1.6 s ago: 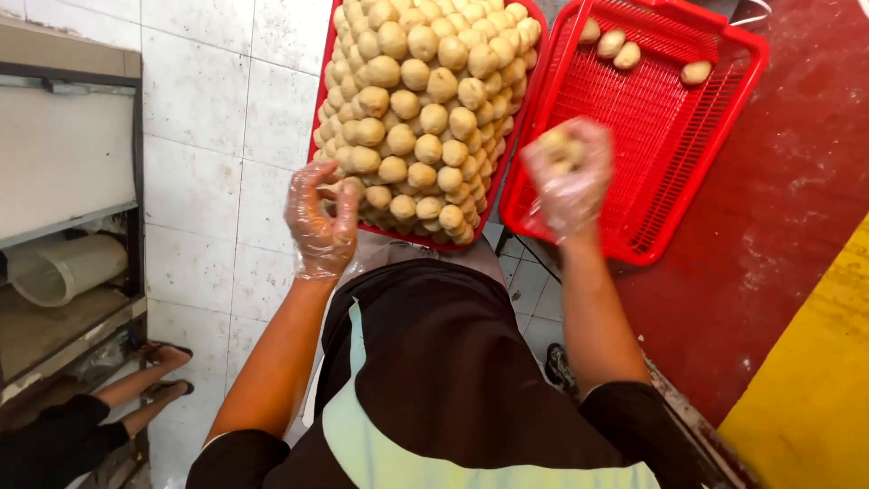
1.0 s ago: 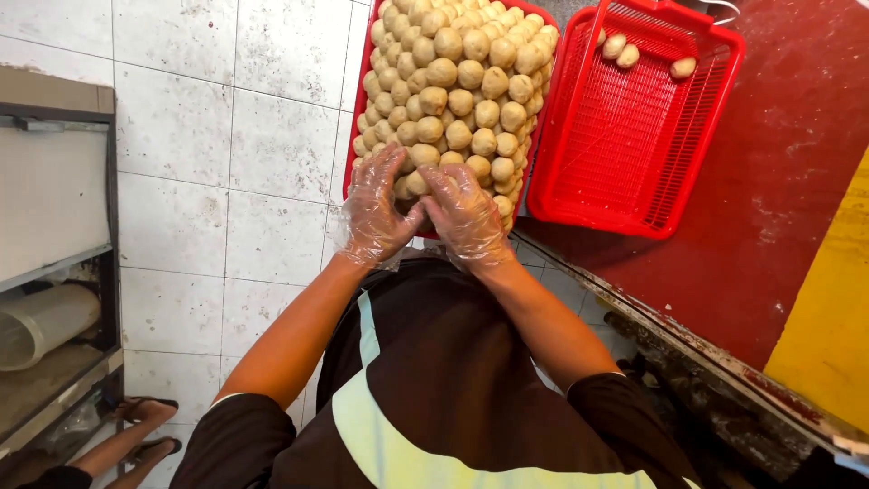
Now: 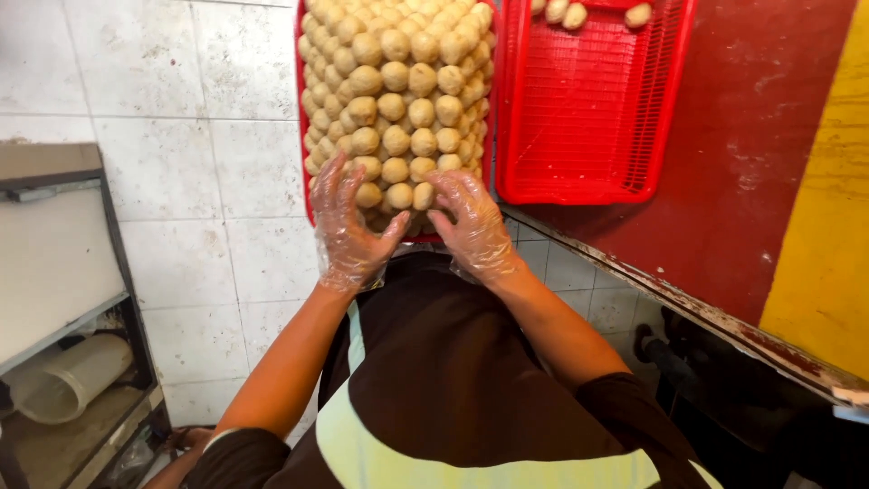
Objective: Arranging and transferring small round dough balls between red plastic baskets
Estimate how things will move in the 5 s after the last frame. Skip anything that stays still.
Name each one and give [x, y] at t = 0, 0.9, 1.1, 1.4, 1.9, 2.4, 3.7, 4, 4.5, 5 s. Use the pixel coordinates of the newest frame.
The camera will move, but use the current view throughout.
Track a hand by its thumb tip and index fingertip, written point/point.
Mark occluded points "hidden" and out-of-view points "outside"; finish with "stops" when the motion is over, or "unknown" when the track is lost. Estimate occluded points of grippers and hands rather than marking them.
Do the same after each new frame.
pale round dough ball: [557, 9] [557, 9] [543, 43] [533, 112] [453, 192] stops
round dough ball: [574, 16] hidden hidden hidden [481, 207] hidden hidden [521, 154] hidden hidden
oval dough ball: [638, 15] [638, 15] [638, 15] [638, 15] [638, 15] [638, 15] [401, 121] stops
left hand: [412, 211]/[363, 164] [439, 199]/[400, 166] [436, 198]/[408, 166] [432, 201]/[411, 166] [435, 211]/[413, 167] [441, 187]/[417, 155] [358, 203]/[315, 180] [332, 208]/[287, 182] [336, 214]/[290, 189] [347, 258]/[309, 250]
right hand: [430, 208]/[429, 175] [538, 43]/[548, 1] [539, 60]/[545, 35] [516, 131]/[531, 92] [463, 207]/[468, 174] [619, 65]/[626, 33] [411, 139]/[411, 104] [502, 147]/[513, 128] [541, 65]/[550, 29] [542, 9]/[533, 4]

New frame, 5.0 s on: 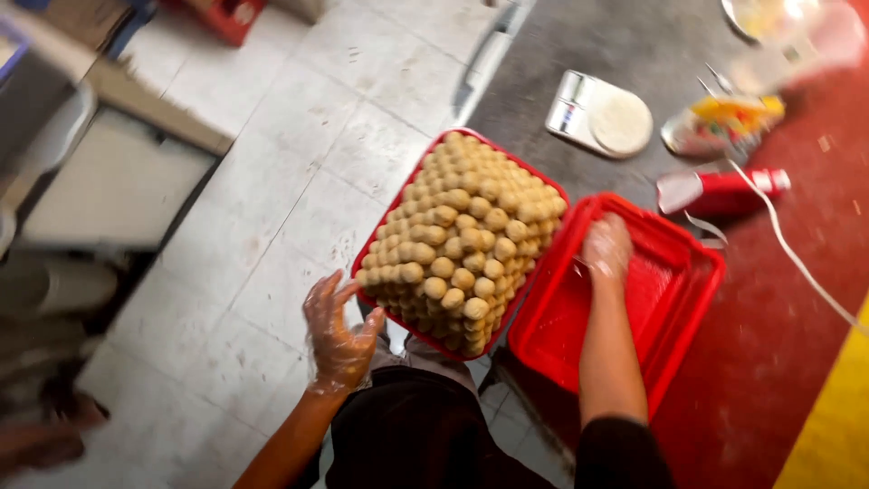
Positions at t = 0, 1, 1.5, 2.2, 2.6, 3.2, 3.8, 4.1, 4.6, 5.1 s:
left hand: [377, 308]/[356, 284] [49, 452]/[72, 431] outside outside outside outside outside outside outside outside
right hand: [606, 229]/[601, 223] outside/[41, 447] outside outside outside outside outside outside outside outside

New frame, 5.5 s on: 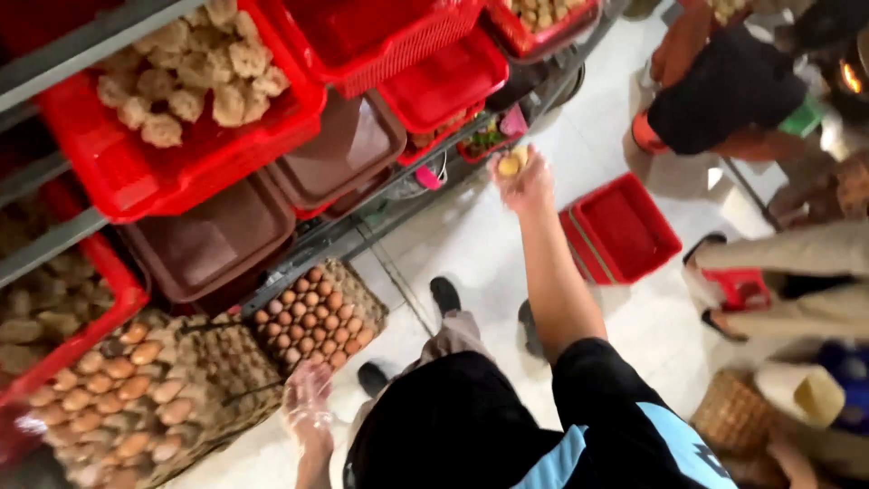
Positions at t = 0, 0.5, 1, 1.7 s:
left hand: [303, 380]/[306, 369] [375, 310]/[376, 304] [375, 329]/[366, 327] outside
right hand: [529, 148]/[523, 151] outside [434, 201]/[438, 216] outside

